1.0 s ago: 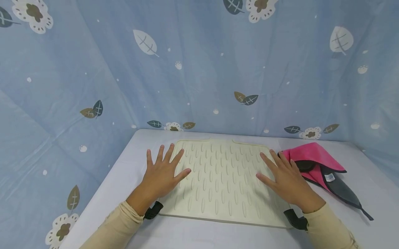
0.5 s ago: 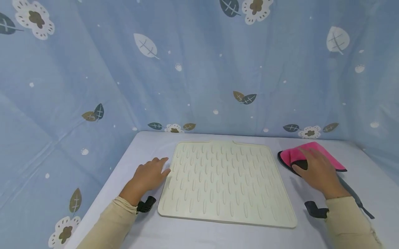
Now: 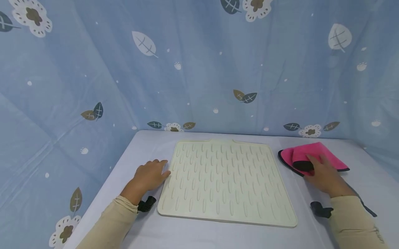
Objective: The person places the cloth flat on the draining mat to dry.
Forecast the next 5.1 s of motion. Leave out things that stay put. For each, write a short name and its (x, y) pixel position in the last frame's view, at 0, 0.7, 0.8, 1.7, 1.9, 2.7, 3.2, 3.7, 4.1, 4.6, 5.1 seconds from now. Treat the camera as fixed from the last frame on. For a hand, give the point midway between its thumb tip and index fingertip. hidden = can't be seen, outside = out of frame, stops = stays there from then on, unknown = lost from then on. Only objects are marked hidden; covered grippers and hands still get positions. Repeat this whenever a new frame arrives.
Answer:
pink and grey cloth with black trim: (312, 156) (307, 159) (307, 159) (296, 152) (293, 151) (277, 146) (265, 148) (250, 154) (236, 156) (228, 160) (225, 168)
right hand: (310, 168) (315, 171) (315, 170) (305, 159) (302, 158) (289, 151) (280, 154) (264, 160) (250, 160) (241, 165) (237, 175)

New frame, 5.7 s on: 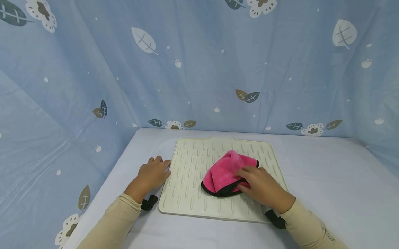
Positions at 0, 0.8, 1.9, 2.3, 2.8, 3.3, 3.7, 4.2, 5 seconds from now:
left hand: (167, 169) (187, 168) (216, 192) (218, 192) (214, 185) (208, 179) (204, 172) (202, 170) (198, 159)
right hand: (236, 186) (241, 181) (236, 187) (236, 183) (235, 180) (237, 178) (241, 174) (245, 171) (248, 166)

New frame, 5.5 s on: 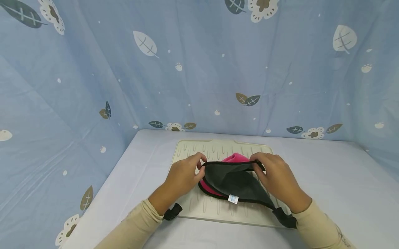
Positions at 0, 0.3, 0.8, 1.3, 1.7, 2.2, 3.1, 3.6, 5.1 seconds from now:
pink and grey cloth with black trim: (234, 179) (235, 180) (234, 178) (228, 178) (226, 176) (223, 168) (218, 165) (221, 174) (222, 190)
left hand: (203, 166) (208, 177) (202, 175) (195, 156) (195, 151) (196, 141) (198, 146) (195, 175) (192, 181)
right hand: (252, 165) (253, 165) (255, 162) (256, 162) (256, 161) (256, 156) (254, 165) (250, 184) (246, 188)

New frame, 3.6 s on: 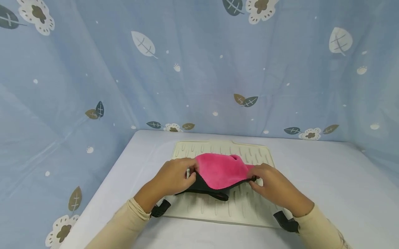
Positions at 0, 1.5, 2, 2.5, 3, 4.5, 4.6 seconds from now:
pink and grey cloth with black trim: (219, 174) (220, 190) (221, 190) (220, 191) (221, 192) (220, 194) (220, 195)
left hand: (193, 176) (190, 182) (192, 170) (195, 175) (196, 177) (197, 182) (197, 184)
right hand: (248, 184) (244, 188) (247, 178) (246, 186) (248, 191) (238, 189) (237, 193)

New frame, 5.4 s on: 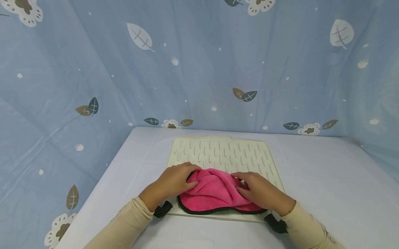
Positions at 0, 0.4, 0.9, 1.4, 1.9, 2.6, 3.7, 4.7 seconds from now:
pink and grey cloth with black trim: (219, 191) (221, 190) (225, 185) (225, 188) (224, 189) (226, 185) (225, 190) (225, 176)
left hand: (198, 179) (198, 173) (193, 160) (187, 170) (193, 175) (191, 162) (187, 174) (185, 150)
right hand: (233, 184) (239, 180) (259, 173) (257, 192) (237, 185) (253, 173) (254, 186) (260, 166)

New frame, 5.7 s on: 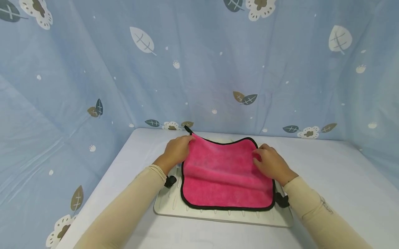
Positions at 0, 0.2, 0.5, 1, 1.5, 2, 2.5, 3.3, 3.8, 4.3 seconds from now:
left hand: (190, 142) (192, 140) (192, 142) (194, 150) (202, 170) (209, 192) (203, 207) (199, 206) (196, 204) (195, 207)
right hand: (254, 157) (253, 156) (252, 158) (250, 167) (244, 178) (240, 188) (241, 199) (241, 208) (245, 209) (242, 214)

